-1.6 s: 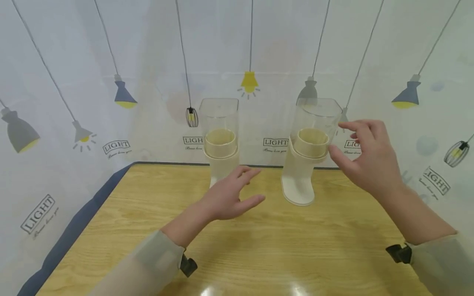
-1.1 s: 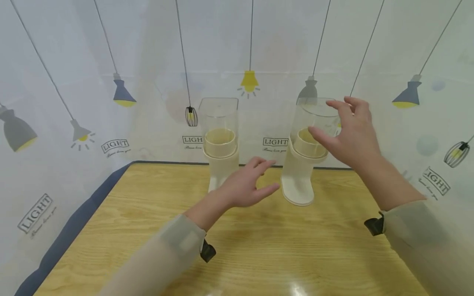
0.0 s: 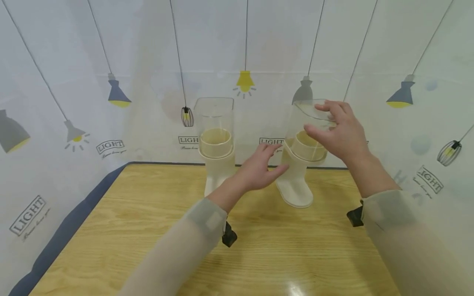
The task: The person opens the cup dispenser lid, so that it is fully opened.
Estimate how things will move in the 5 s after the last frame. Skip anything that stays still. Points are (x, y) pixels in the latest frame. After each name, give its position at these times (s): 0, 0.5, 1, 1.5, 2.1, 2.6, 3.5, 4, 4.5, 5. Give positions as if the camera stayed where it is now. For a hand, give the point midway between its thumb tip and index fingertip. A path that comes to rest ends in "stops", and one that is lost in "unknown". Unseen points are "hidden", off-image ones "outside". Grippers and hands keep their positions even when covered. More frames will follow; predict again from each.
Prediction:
clear plastic dispenser lid: (310, 129) (314, 132) (314, 133) (313, 133) (313, 133) (311, 133) (311, 132) (310, 131) (314, 130) (318, 121)
left hand: (283, 154) (288, 148) (296, 145) (303, 148) (303, 148) (301, 147) (301, 148) (301, 149) (302, 147) (297, 146)
right hand: (308, 119) (312, 121) (313, 122) (312, 123) (312, 118) (311, 116) (307, 115) (305, 116) (311, 113) (321, 104)

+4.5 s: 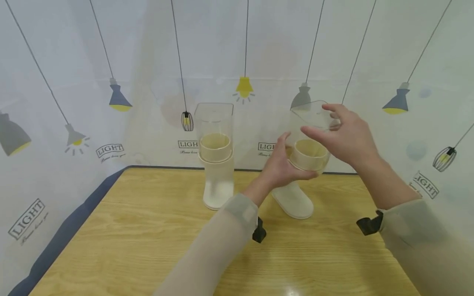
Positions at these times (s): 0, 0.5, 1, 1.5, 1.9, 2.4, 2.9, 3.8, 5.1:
clear plastic dispenser lid: (312, 135) (316, 125) (341, 120) (372, 122) (386, 145) (377, 170) (370, 182) (367, 178) (368, 176)
left hand: (300, 151) (295, 150) (295, 156) (296, 154) (295, 153) (293, 152) (293, 151) (293, 151) (284, 155)
right hand: (309, 118) (318, 109) (337, 103) (373, 105) (390, 125) (384, 152) (377, 166) (372, 162) (380, 159)

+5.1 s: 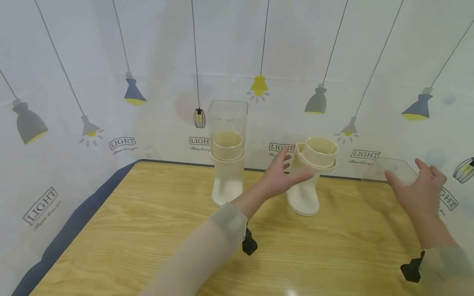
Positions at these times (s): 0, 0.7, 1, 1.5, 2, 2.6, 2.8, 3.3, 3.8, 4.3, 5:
left hand: (296, 157) (262, 180) (237, 171) (213, 155) (214, 140) (226, 139) (226, 143) (227, 147) (229, 150) (231, 152) (233, 152)
right hand: (397, 166) (344, 154) (308, 153) (274, 140) (247, 125) (228, 124) (228, 126) (231, 128) (234, 129) (235, 129) (232, 127)

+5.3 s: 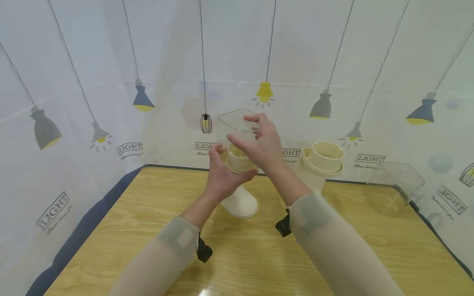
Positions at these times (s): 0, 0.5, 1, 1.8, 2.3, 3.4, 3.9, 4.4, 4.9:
clear plastic dispenser lid: (238, 139) (239, 139) (240, 139) (240, 138) (242, 135) (278, 126) (308, 130) (357, 137) (398, 167)
left hand: (239, 156) (239, 157) (239, 157) (239, 157) (239, 156) (231, 155) (232, 155) (229, 153) (229, 152)
right hand: (237, 128) (235, 126) (236, 123) (236, 122) (238, 120) (279, 110) (307, 115) (366, 119) (402, 142)

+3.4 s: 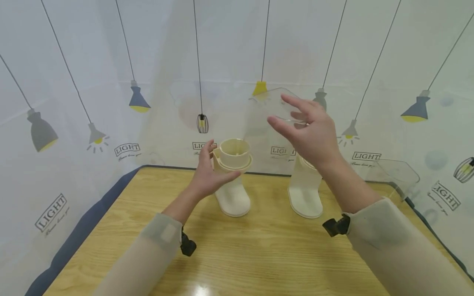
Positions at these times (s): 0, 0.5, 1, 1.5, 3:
clear plastic dispenser lid: (273, 126) (302, 129) (350, 135) (391, 165) (409, 216)
right hand: (273, 110) (301, 115) (359, 118) (395, 140) (414, 194)

